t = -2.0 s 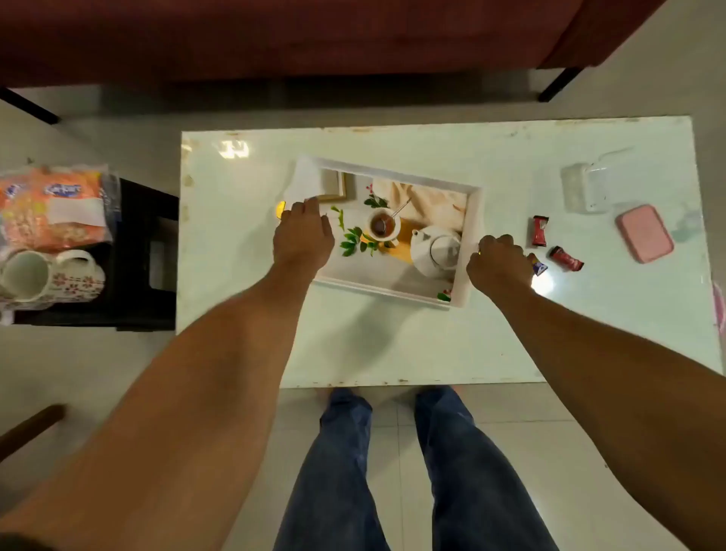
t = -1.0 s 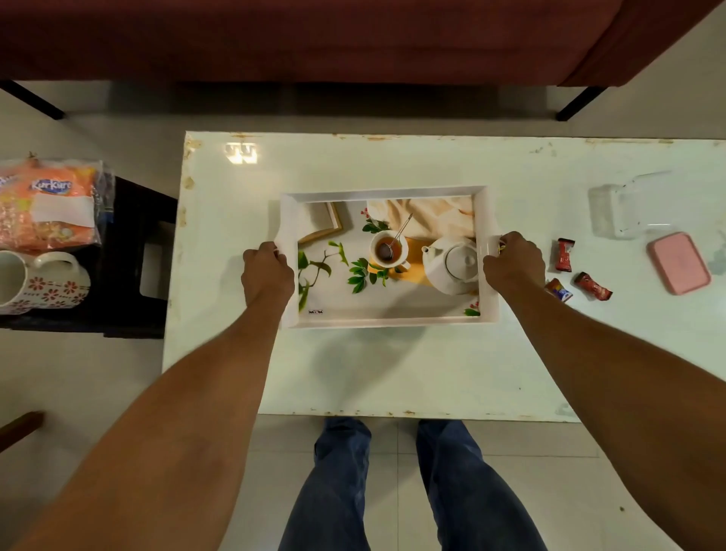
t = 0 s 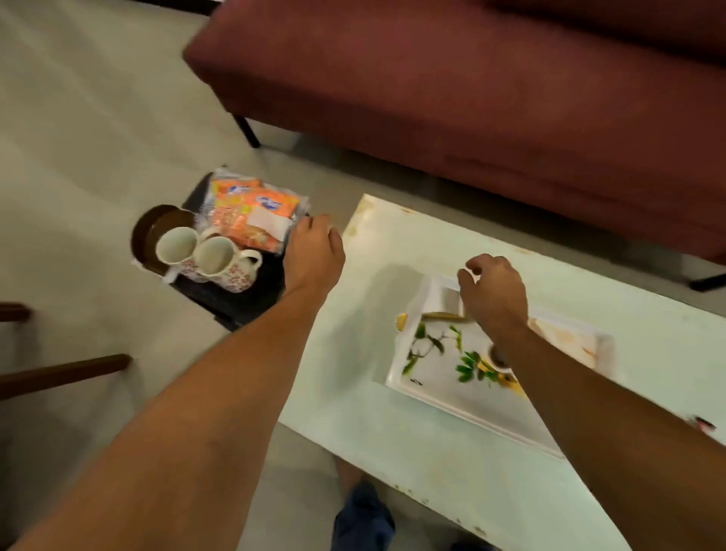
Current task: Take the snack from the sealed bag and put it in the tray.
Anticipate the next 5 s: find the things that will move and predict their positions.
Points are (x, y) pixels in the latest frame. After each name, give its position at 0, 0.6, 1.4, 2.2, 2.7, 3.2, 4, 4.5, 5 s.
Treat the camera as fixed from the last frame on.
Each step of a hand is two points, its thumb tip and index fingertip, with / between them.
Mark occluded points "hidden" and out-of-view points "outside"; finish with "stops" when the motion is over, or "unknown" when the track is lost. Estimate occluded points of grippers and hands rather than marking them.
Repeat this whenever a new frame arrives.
clear zip bag with blue seal: (254, 212) (260, 212) (272, 210) (554, 91) hidden hidden hidden hidden hidden
left hand: (330, 228)/(326, 223) (209, 198)/(209, 188) (239, 203)/(234, 199) outside/(574, 69) unknown
right hand: (465, 270)/(469, 265) (269, 213)/(294, 217) (267, 216)/(275, 210) (611, 137)/(631, 101) unknown

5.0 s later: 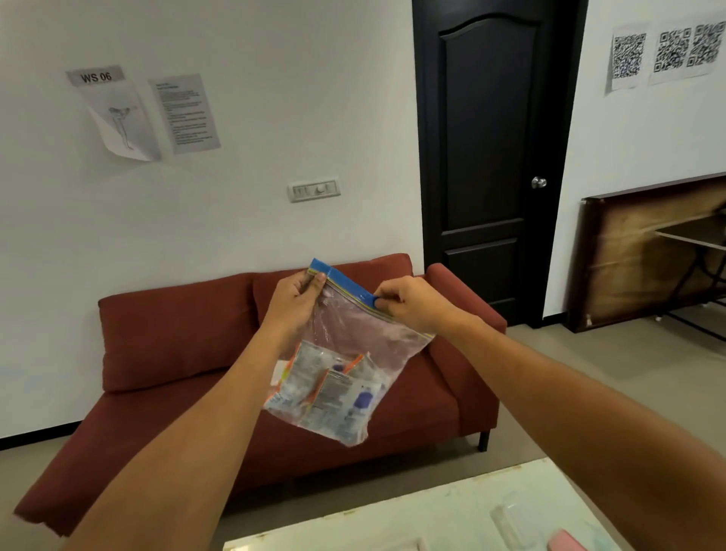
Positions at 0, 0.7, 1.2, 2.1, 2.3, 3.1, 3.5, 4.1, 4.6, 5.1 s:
clear zip bag with blue seal: (343, 358) (382, 373) (378, 388) (379, 423) (366, 442) (274, 498) (287, 485) (321, 493) (316, 491) (291, 533)
orange and silver Kurkure snack packet: hidden hidden hidden hidden hidden hidden (282, 456) (338, 449) (407, 461) outside
left hand: (321, 276)/(331, 285) (358, 303)/(356, 323) (317, 347)/(313, 361) (347, 377)/(341, 377) (337, 389)/(335, 397) (262, 438)/(251, 457) (270, 430)/(254, 451) (295, 442)/(292, 457) (270, 471)/(268, 479) (243, 518)/(241, 535)
right hand: (379, 305)/(373, 307) (351, 326)/(368, 326) (426, 319)/(428, 317) (389, 365)/(387, 360) (367, 386)/(367, 366) (329, 478)/(335, 482) (300, 441)/(305, 446) (329, 423)/(343, 423) (431, 438)/(431, 452) outside

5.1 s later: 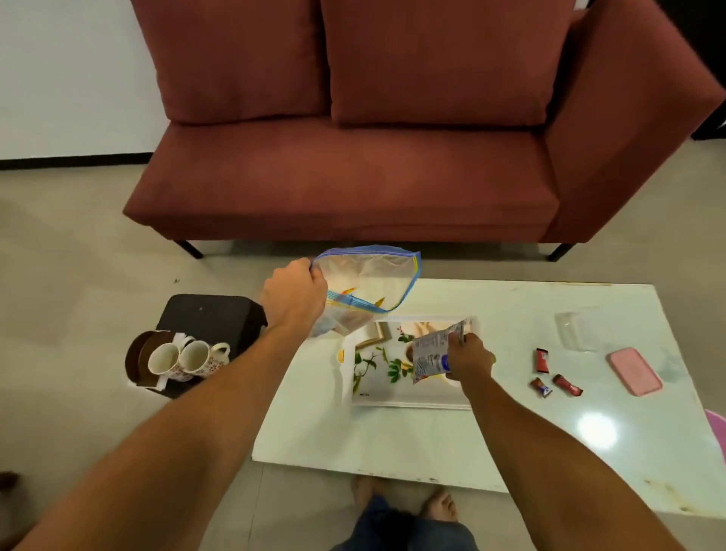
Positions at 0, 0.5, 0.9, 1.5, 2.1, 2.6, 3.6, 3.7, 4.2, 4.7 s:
clear zip bag with blue seal: (361, 287) (382, 293) (422, 276) (392, 261) (361, 279) (380, 301) (399, 285) (376, 283) (335, 286) (362, 269)
orange and silver Kurkure snack packet: (437, 352) (426, 371) stops
orange and silver Kurkure snack packet: hidden hidden hidden (406, 241) (458, 326) (401, 350) stops
orange and silver Kurkure snack packet: hidden hidden hidden hidden (338, 305) (363, 319) (382, 264) (399, 241) (441, 317) (371, 381)
left hand: (310, 262)/(308, 276) (337, 269)/(330, 286) (379, 225)/(367, 244) (358, 214)/(349, 231) (319, 256)/(314, 269) (334, 265)/(326, 280) (341, 230)/(331, 244) (329, 241)/(320, 255) (288, 262)/(280, 276) (321, 224)/(308, 246)
right hand: (453, 332)/(456, 348) (490, 304)/(484, 298) (408, 297)/(392, 283) (412, 225)/(418, 230) (482, 318)/(477, 321) (476, 294)/(471, 283) (408, 254)/(413, 261) (436, 229)/(441, 236) (459, 313)/(452, 299) (411, 321)/(429, 272)

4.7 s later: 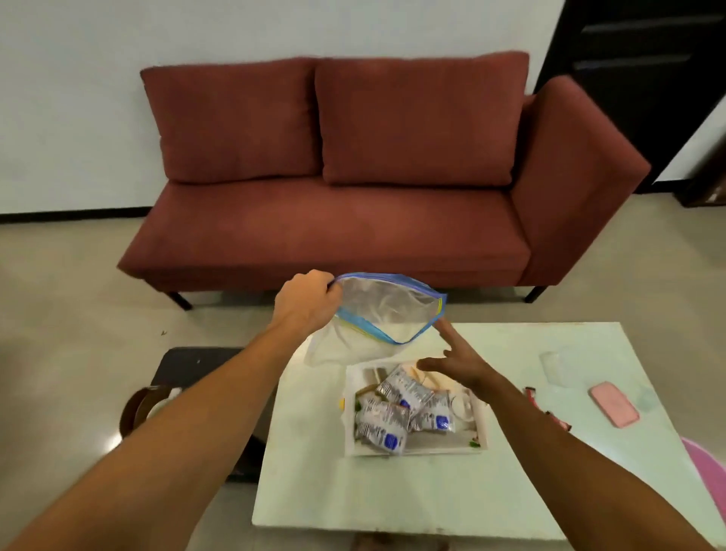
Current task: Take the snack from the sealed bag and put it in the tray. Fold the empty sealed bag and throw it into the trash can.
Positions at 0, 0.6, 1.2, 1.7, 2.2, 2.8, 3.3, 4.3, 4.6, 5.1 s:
clear zip bag with blue seal: (374, 318) (442, 235) (518, 195) (514, 122) (482, 159) (538, 47) (504, 106) (500, 128) (521, 26) (517, 84)
left hand: (337, 280)/(326, 300) (372, 162)/(355, 177) (588, 23)/(559, 21) outside outside/(488, 13) (356, 12)/(338, 56) (418, 114)/(427, 84) (389, 106)/(390, 81) outside/(510, 53) (519, 61)/(532, 55)
right hand: (416, 364)/(428, 319) (509, 192)/(508, 198) (564, 81)/(583, 67) (612, 161)/(580, 187) (609, 95)/(709, 7) (610, 51)/(611, 19) (593, 115)/(567, 98) (604, 91)/(629, 48) (489, 129)/(480, 108) (547, 95)/(533, 87)

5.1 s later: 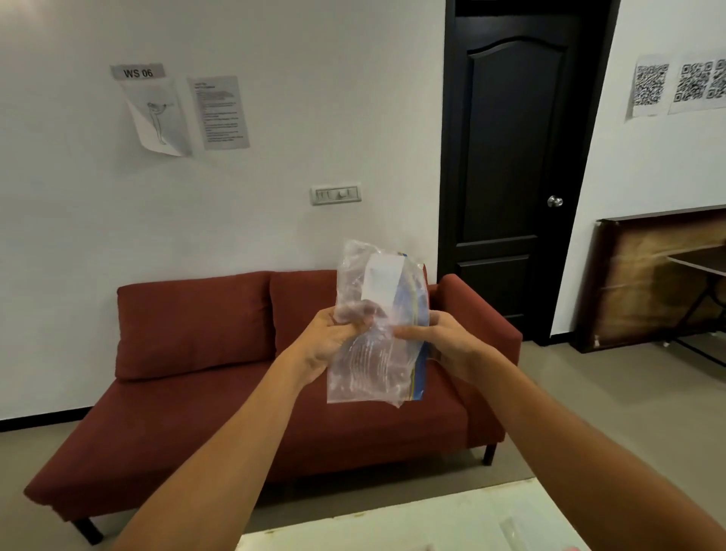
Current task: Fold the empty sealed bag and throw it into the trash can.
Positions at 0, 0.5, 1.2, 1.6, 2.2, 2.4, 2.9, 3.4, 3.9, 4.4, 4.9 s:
clear zip bag with blue seal: (379, 326) (386, 359) (379, 335) (383, 358) (394, 340) (390, 345) (415, 358) (525, 374) (676, 438) outside outside
left hand: (374, 319)/(382, 313) (346, 339)/(365, 337) (381, 346)/(371, 324) (370, 358)/(369, 342) (375, 336)/(379, 340) (372, 348)/(379, 342) (401, 339)/(408, 351) (506, 372)/(512, 355) (656, 435)/(642, 419) outside outside
right hand: (393, 332)/(392, 323) (421, 343)/(404, 332) (408, 314)/(389, 324) (404, 357)/(422, 304) (397, 342)/(395, 326) (402, 338)/(393, 336) (430, 353)/(425, 349) (539, 382)/(546, 372) (705, 463)/(699, 444) outside outside

